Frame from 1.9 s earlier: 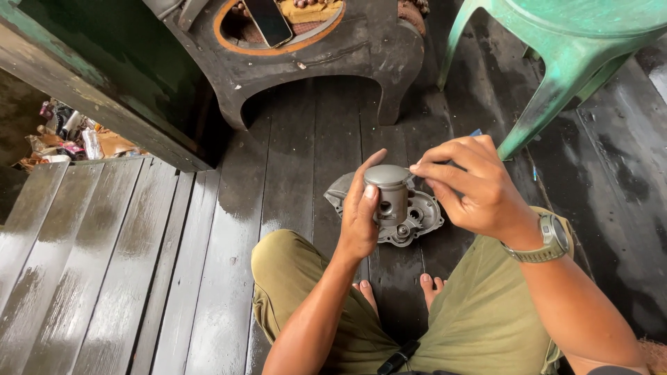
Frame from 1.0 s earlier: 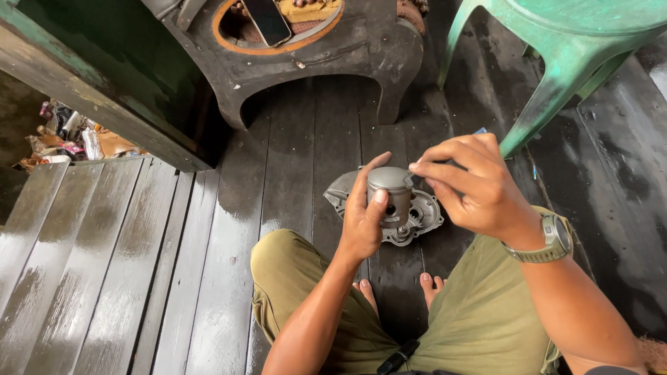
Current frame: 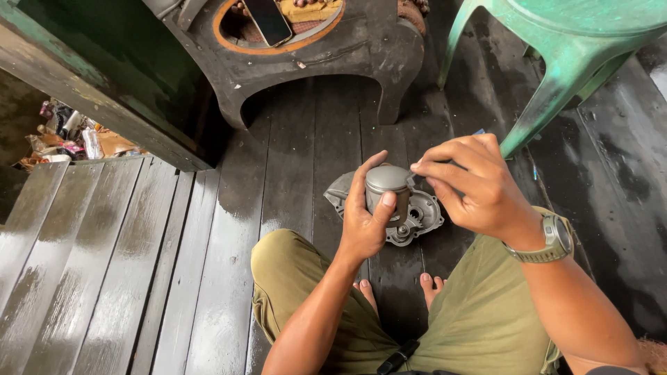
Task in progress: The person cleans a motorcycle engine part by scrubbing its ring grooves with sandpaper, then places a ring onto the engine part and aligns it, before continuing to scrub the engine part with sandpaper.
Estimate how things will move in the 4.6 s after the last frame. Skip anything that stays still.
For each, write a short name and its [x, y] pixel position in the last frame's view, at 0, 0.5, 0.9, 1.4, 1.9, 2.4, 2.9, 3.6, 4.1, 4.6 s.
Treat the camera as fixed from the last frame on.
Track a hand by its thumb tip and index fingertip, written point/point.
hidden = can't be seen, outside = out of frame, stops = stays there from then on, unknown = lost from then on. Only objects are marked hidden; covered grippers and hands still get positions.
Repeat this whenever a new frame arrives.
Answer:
blue blade with sandpaper tip: [445, 156] [444, 160] [444, 157] [445, 158] [445, 159] [444, 157] [444, 161] [446, 162] [469, 153] [474, 148]
left hand: [392, 195]/[383, 154] [404, 198]/[387, 154] [395, 194]/[384, 153] [380, 190]/[378, 157] [376, 187]/[389, 157] [373, 188]/[392, 156] [367, 186]/[393, 156] [366, 186]/[394, 157] [393, 192]/[387, 156] [391, 191]/[384, 153]
right hand: [427, 172]/[416, 171] [426, 176]/[415, 175] [426, 175]/[415, 174] [428, 173]/[414, 170] [429, 175]/[414, 172] [428, 172]/[414, 168] [428, 175]/[414, 174] [428, 176]/[415, 174] [439, 160]/[419, 164] [443, 158]/[418, 161]

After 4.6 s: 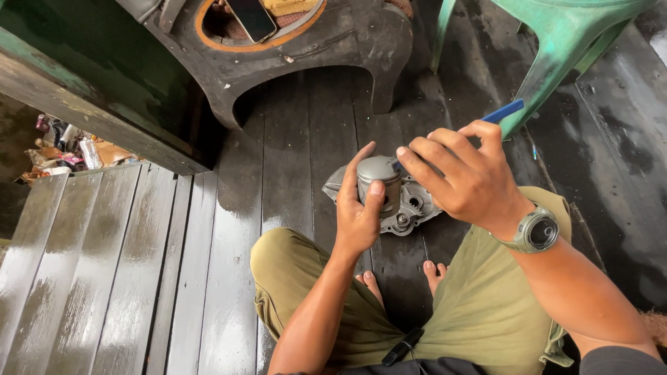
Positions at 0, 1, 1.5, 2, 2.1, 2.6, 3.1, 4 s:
gray metal piston: [379, 183] [376, 179] [373, 178] [364, 179] stops
blue blade with sandpaper tip: [457, 134] [433, 140] stops
left hand: [379, 184]/[371, 146] [399, 186]/[364, 146] [392, 180]/[360, 142] [392, 178]/[349, 143] [391, 177]/[347, 142] [388, 182]/[345, 147] [389, 179]/[334, 146] [392, 192]/[347, 144]
right hand: [427, 147]/[402, 152] [411, 151]/[400, 157] [408, 159]/[398, 159] [410, 154]/[403, 152] stops

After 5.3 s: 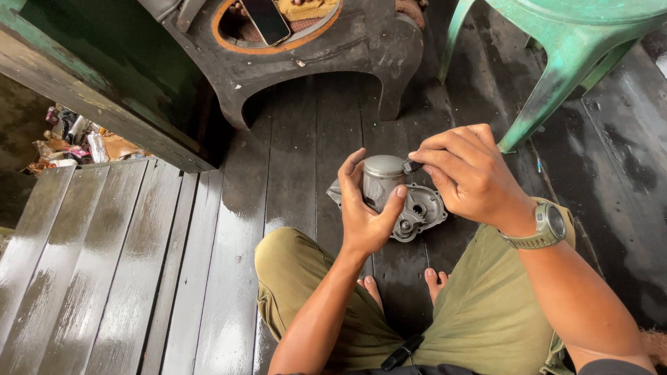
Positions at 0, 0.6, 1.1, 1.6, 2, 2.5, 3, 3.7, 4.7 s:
left hand: [405, 192]/[364, 151] [363, 181]/[365, 149] [412, 188]/[369, 155] [400, 185]/[366, 159] [400, 185]/[367, 162] [407, 190]/[369, 161] [407, 190]/[369, 161] [421, 204]/[376, 163] [426, 200]/[378, 157]

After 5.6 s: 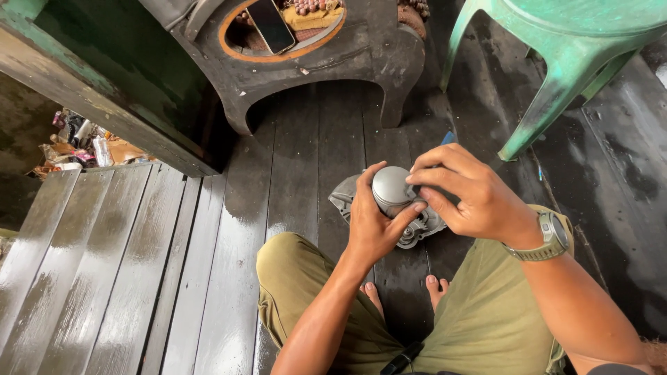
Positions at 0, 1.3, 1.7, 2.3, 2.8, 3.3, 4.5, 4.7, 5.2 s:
blue blade with sandpaper tip: [431, 164] [436, 156] [434, 156] [436, 155] [433, 158] [433, 162] [444, 153] [432, 167] [445, 154]
left hand: [427, 206]/[384, 164] [423, 207]/[384, 167] [423, 206]/[385, 169] [425, 208]/[385, 169] [427, 215]/[387, 169] [430, 221]/[390, 171] [428, 224]/[393, 168] [428, 221]/[397, 168] [432, 227]/[398, 170]
right hand: [422, 187]/[409, 182] [424, 184]/[415, 174] [420, 189]/[410, 181] [420, 184]/[412, 179] [421, 187]/[410, 184] [420, 195]/[409, 192] [422, 181]/[416, 180] [414, 200]/[406, 199] [421, 183]/[415, 182]

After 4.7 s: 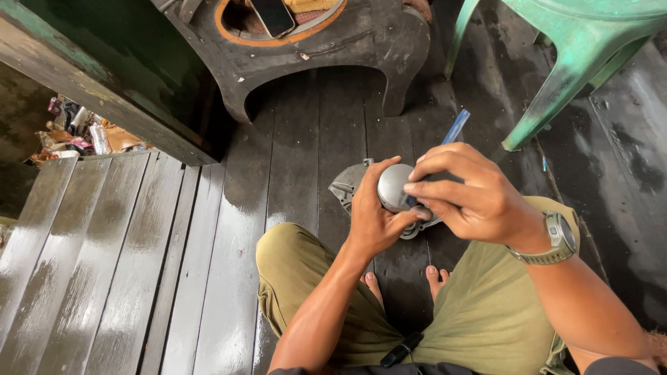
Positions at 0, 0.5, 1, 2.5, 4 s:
gray metal piston: [399, 187] [402, 189] [406, 192] [415, 202] [411, 207]
blue blade with sandpaper tip: [438, 157] [451, 144] [439, 161] [446, 152] [442, 156]
left hand: [431, 213]/[400, 158] [435, 220]/[401, 160] [437, 220]/[408, 162] [445, 226]/[418, 171] [436, 238]/[399, 183]
right hand: [418, 192]/[409, 190] [425, 174]/[419, 173] [415, 197]/[407, 196] [416, 187]/[404, 189] [428, 180]/[418, 178]

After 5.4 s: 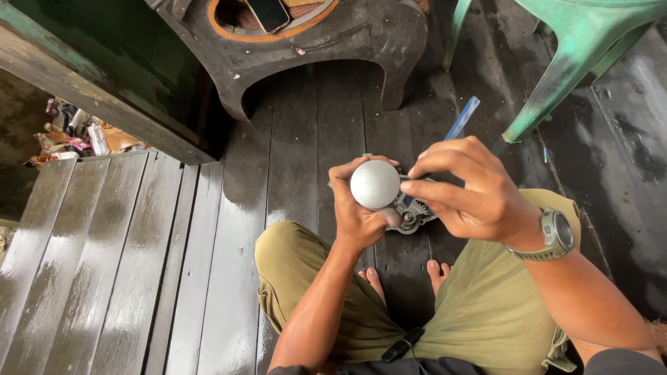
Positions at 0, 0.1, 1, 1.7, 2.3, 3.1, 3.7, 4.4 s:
left hand: [400, 227]/[365, 163] [402, 230]/[365, 165] [421, 209]/[372, 164] [420, 206]/[371, 161] [420, 207]/[371, 163] [418, 205]/[368, 163] stops

